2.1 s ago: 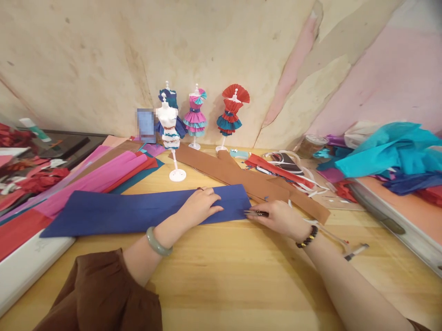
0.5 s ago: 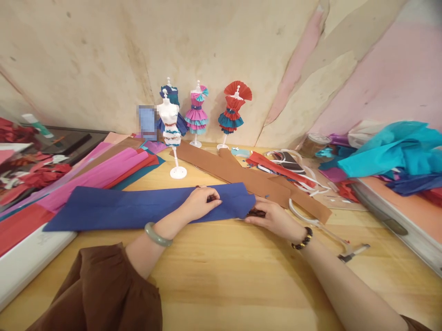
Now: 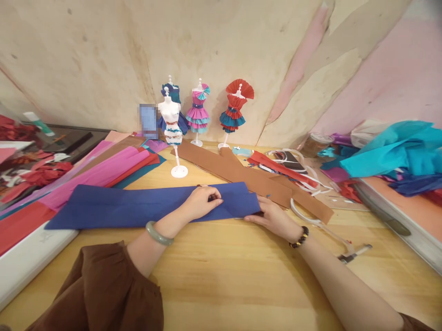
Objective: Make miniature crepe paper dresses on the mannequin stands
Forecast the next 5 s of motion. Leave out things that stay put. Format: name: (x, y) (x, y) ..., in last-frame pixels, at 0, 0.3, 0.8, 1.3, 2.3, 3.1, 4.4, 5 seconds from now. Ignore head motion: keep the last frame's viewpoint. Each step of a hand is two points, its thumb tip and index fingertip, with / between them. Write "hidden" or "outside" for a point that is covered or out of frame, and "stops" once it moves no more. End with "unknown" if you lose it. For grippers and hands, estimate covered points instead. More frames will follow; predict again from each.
small black thread snips: (253, 215) (251, 217) (248, 217) (247, 218) (242, 218) (239, 220) (236, 220) (235, 220)
right hand: (245, 217)/(241, 210) (243, 218)/(240, 211) (242, 217)/(241, 212) (242, 218)/(240, 212) (238, 218)/(239, 214) (237, 220)/(236, 209) (232, 221)/(229, 211) (231, 221)/(229, 213)

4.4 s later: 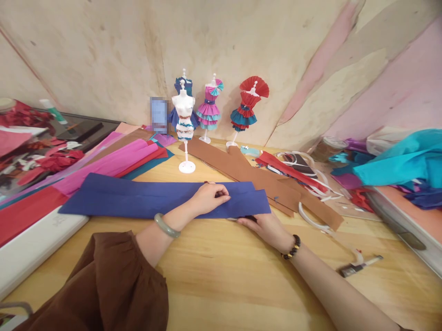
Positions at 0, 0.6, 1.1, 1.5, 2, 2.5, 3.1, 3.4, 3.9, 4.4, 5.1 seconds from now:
dark blue crepe paper strip: (166, 199) (167, 199) (169, 198) (185, 196) stops
small black thread snips: (242, 219) (241, 219) (244, 219) (257, 216) (252, 217) (252, 217) (248, 218) stops
left hand: (229, 198)/(227, 200) (228, 198)/(227, 200) (229, 200)/(232, 191) (232, 211)/(239, 203) (229, 211)/(238, 209) stops
right hand: (238, 219)/(235, 209) (237, 219)/(235, 212) (240, 222)/(237, 215) (253, 220)/(249, 214) (248, 220)/(248, 218) (248, 219)/(248, 219) (244, 220)/(245, 219) stops

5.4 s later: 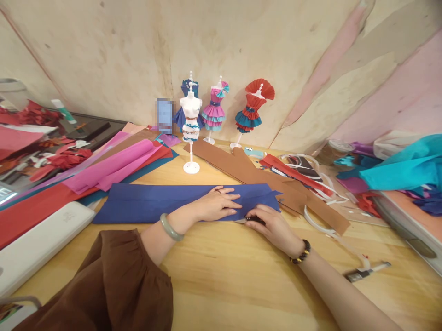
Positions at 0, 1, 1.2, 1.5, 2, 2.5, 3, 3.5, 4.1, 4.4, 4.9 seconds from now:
dark blue crepe paper strip: (190, 198) (190, 197) (190, 197) (190, 197) (190, 197) (189, 197) (189, 197) (189, 197) (192, 204) (199, 212) (207, 208)
small black thread snips: (249, 219) (248, 220) (247, 220) (246, 220) (249, 219) (243, 221) (243, 220) (243, 221) (246, 225) (246, 227) (261, 214)
right hand: (246, 221)/(246, 221) (244, 222)/(245, 221) (243, 222)/(244, 221) (243, 223)/(244, 221) (247, 221)/(247, 219) (239, 224)/(239, 220) (239, 223)/(239, 221) (239, 222)/(240, 222) (242, 228)/(244, 225) (242, 231)/(243, 228) (255, 217)/(256, 215)

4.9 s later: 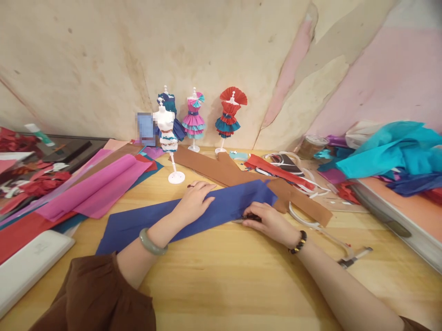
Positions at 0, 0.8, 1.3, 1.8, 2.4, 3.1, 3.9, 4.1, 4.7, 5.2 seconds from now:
dark blue crepe paper strip: (193, 219) (198, 209) (198, 207) stops
small black thread snips: (247, 218) (257, 213) (258, 214) (265, 210) (263, 213) (255, 216) stops
left hand: (213, 197)/(217, 189) (223, 217)/(227, 204) (227, 226)/(234, 213) (227, 222)/(233, 211) (227, 229)/(233, 208) (225, 221)/(232, 212) (228, 225)/(237, 218) stops
right hand: (242, 222)/(244, 219) (252, 218)/(253, 215) (252, 218)/(252, 217) (259, 213)/(260, 214) (256, 215)/(256, 216) (249, 219)/(249, 218) stops

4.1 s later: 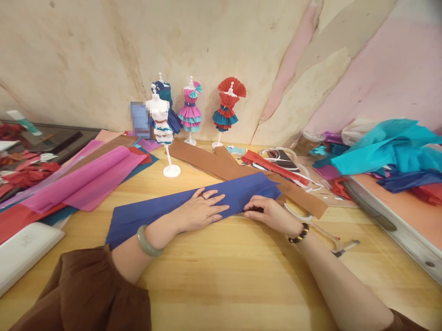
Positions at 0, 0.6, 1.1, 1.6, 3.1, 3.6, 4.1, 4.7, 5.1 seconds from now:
small black thread snips: (250, 211) (250, 211) (249, 212) (246, 213) (240, 216) (239, 216) stops
right hand: (243, 213)/(244, 214) (244, 212)/(245, 214) (242, 215)/(244, 215) (240, 215)/(241, 216) (235, 218)/(235, 218) (235, 220)/(234, 218) stops

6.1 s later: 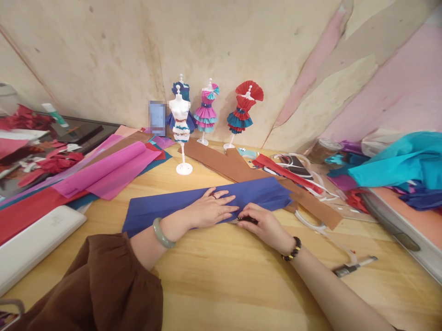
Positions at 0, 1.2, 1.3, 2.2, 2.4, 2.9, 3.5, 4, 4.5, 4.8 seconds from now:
small black thread snips: (243, 220) (240, 221) (240, 221) (236, 222) (237, 222) (237, 222) (236, 223) stops
right hand: (238, 221)/(238, 221) (236, 222)/(236, 223) (236, 223)/(236, 223) (233, 225)/(233, 223) (233, 224)/(233, 223) (233, 223)/(232, 224) stops

